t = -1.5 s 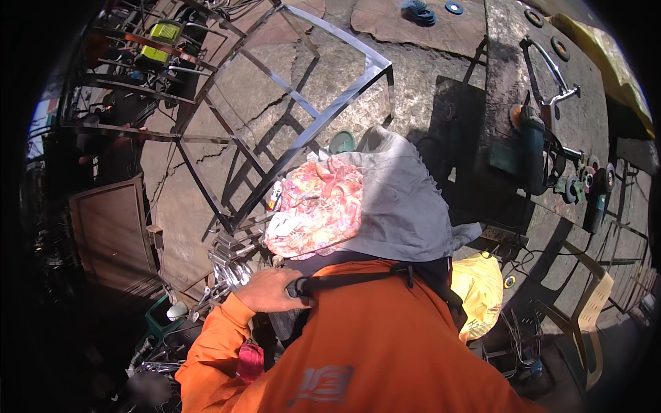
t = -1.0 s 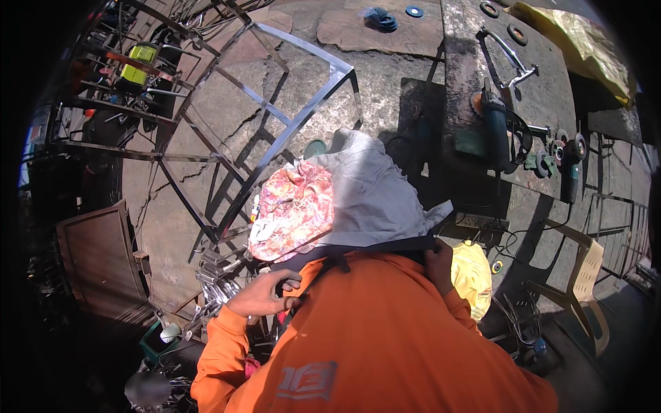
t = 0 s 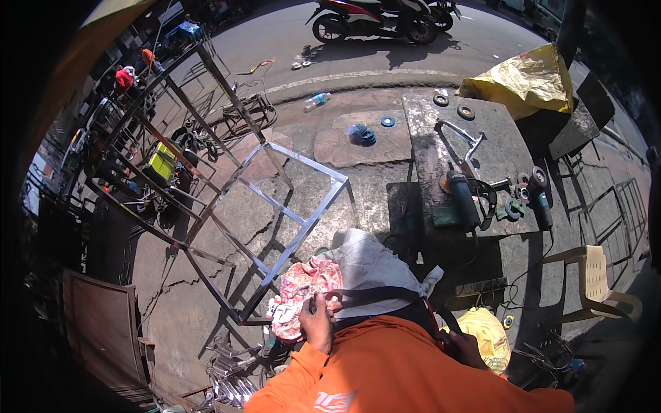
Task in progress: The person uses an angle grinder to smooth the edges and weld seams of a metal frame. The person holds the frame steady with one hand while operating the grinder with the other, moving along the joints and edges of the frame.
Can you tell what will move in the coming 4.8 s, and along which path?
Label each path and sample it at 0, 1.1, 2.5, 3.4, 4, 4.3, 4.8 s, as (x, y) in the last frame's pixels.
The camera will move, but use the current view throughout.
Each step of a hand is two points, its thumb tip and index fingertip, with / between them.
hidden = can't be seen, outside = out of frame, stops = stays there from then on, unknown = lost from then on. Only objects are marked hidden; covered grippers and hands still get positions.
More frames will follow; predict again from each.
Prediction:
left hand: (320, 293)/(324, 299) (398, 335)/(405, 316) (342, 293)/(338, 276) (300, 272)/(285, 263) (320, 303)/(302, 281) (319, 311)/(297, 286) (296, 302)/(288, 296)
right hand: (455, 330)/(445, 337) (413, 324)/(409, 316) (435, 314)/(434, 320) (453, 191)/(471, 183) (419, 203)/(429, 196) (380, 253)/(390, 261) (433, 279)/(440, 274)

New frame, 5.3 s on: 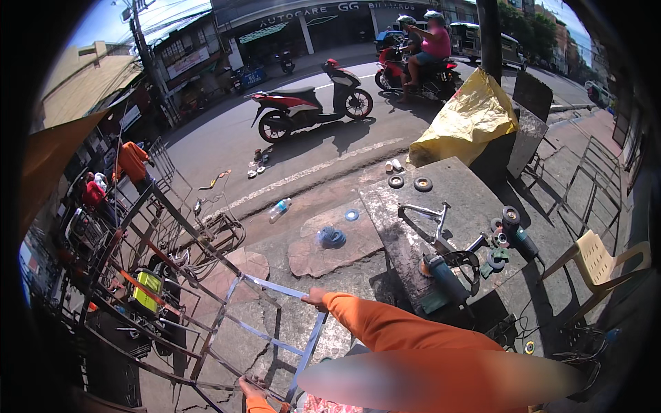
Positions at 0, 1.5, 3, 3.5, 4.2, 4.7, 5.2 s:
steel chair frame: (229, 315) (265, 269) (254, 276) stops
teal angle grinder with orange buffing disc: (445, 278) (445, 278) (445, 278) (442, 275) (424, 317) (368, 382) (362, 361)
left hand: (238, 374)/(250, 377) (243, 330)/(243, 331) (335, 409)/(328, 398) outside/(335, 410) (362, 340)/(356, 331) (325, 373)/(313, 362) outside
right hand: (301, 301)/(313, 296) (341, 326)/(350, 325) (390, 336)/(394, 333) (441, 293)/(457, 279) (433, 311)/(422, 317) (362, 375)/(351, 379) (359, 350)/(348, 366)

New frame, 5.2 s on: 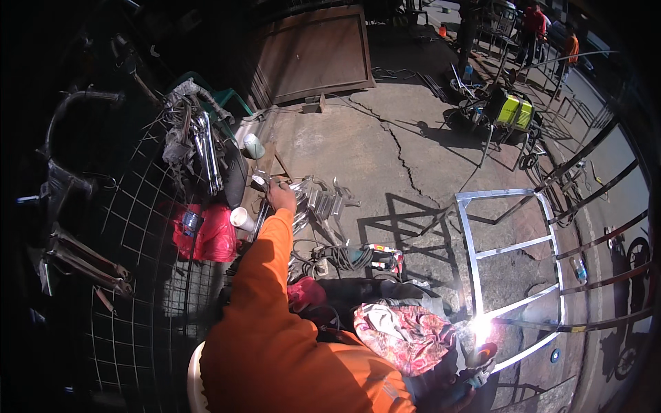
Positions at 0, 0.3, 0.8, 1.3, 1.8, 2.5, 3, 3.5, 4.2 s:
teal angle grinder with orange buffing disc: (465, 380) (467, 373) (467, 391) (489, 397) (469, 397) (468, 407) (470, 396) (450, 368) (441, 382)
right hand: (477, 382)/(466, 366) (484, 379)/(472, 366) (486, 389)/(477, 381) (497, 392)/(491, 384) (482, 398)/(481, 388) (487, 408)/(481, 400) (479, 392)/(472, 383) (439, 367)/(437, 359) (448, 374)/(441, 368)

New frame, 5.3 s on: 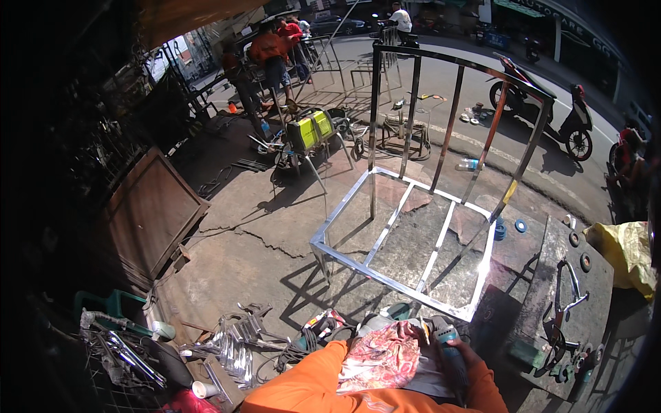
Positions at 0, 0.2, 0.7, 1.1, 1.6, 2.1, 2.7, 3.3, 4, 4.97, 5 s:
steel chair frame: (426, 198) (426, 198) (426, 198) (426, 198) (426, 198) (426, 198) (426, 199) (422, 197) (423, 196) (433, 191) (435, 189)
teal angle grinder with orange buffing disc: (450, 353) (453, 351) (451, 349) (448, 349) (462, 348) (453, 355) (490, 351) (452, 372) (457, 363) (459, 294) (455, 292)
left hand: (359, 349)/(357, 346) (357, 353)/(355, 350) (357, 353)/(355, 348) (355, 352)/(354, 347) (335, 316)/(326, 314) (382, 314)/(374, 307) (359, 262)/(351, 259) (362, 258)/(354, 248) (327, 255)/(321, 262) (345, 227)/(340, 229) (346, 222)/(342, 223)
right hand: (451, 342)/(441, 347) (453, 343)/(443, 346) (453, 341)/(443, 346) (450, 342)/(441, 346) (469, 342)/(456, 341) (459, 356)/(445, 353) (500, 353)/(478, 351) (455, 372)/(445, 367) (458, 368)/(450, 358) (461, 307)/(457, 292) (456, 305)/(454, 290)

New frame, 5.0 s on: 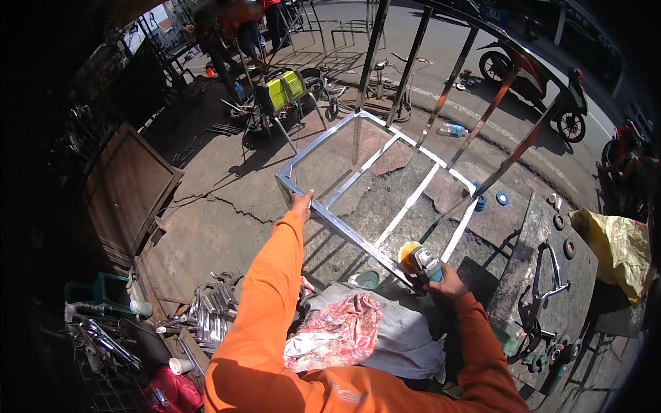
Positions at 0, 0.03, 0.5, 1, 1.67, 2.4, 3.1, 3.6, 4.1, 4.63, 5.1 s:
steel chair frame: (408, 155) (410, 152) (403, 147) (405, 147) (399, 148) (391, 154) stops
teal angle grinder with orange buffing disc: (429, 268) (424, 266) (403, 254) (489, 315) (472, 341) (446, 320) (453, 361) (466, 371) (504, 366) (462, 285) (408, 241)
left hand: (311, 191)/(306, 193) (311, 186)/(308, 187) (340, 226)/(331, 218) (391, 255)/(388, 242) (349, 252)/(350, 237) (412, 342)/(417, 324) (428, 373)/(437, 363) (431, 388)/(442, 378) (375, 278)/(375, 265) (321, 217)/(316, 196) (323, 223)/(316, 198)
right hand: (429, 283)/(427, 266) (424, 280)/(423, 263) (398, 262)/(401, 248) (487, 316)/(486, 311) (472, 340)/(465, 337) (460, 316)/(444, 308) (479, 353)/(464, 347) (487, 368)/(473, 362) (497, 368)/(499, 369) (478, 275)/(461, 274) (427, 232)/(412, 231)

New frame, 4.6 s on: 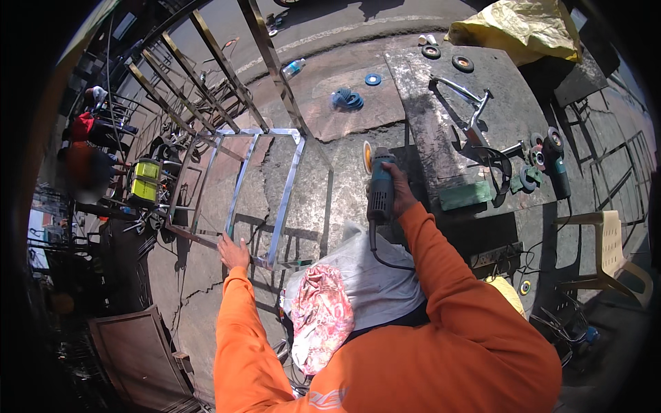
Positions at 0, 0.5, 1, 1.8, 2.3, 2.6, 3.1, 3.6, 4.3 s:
teal angle grinder with orange buffing disc: (381, 186) (311, 194) (303, 158) (318, 128) (327, 167) (313, 198) (308, 220) (290, 250) (320, 181)
left hand: (240, 243)/(223, 233) (247, 245)/(225, 234) (251, 243)/(226, 233) (258, 234)/(230, 229) (260, 230)/(231, 228) (253, 226)/(230, 226) (252, 247)/(232, 252) (252, 251)/(227, 251) (257, 248)/(256, 255)
right hand: (385, 166)/(373, 178) (317, 173)/(308, 183) (308, 136)/(301, 143) (320, 105)/(311, 116) (330, 147)/(320, 159) (315, 175)/(306, 185) (310, 197)/(300, 208) (297, 228)/(286, 238) (323, 160)/(312, 174)

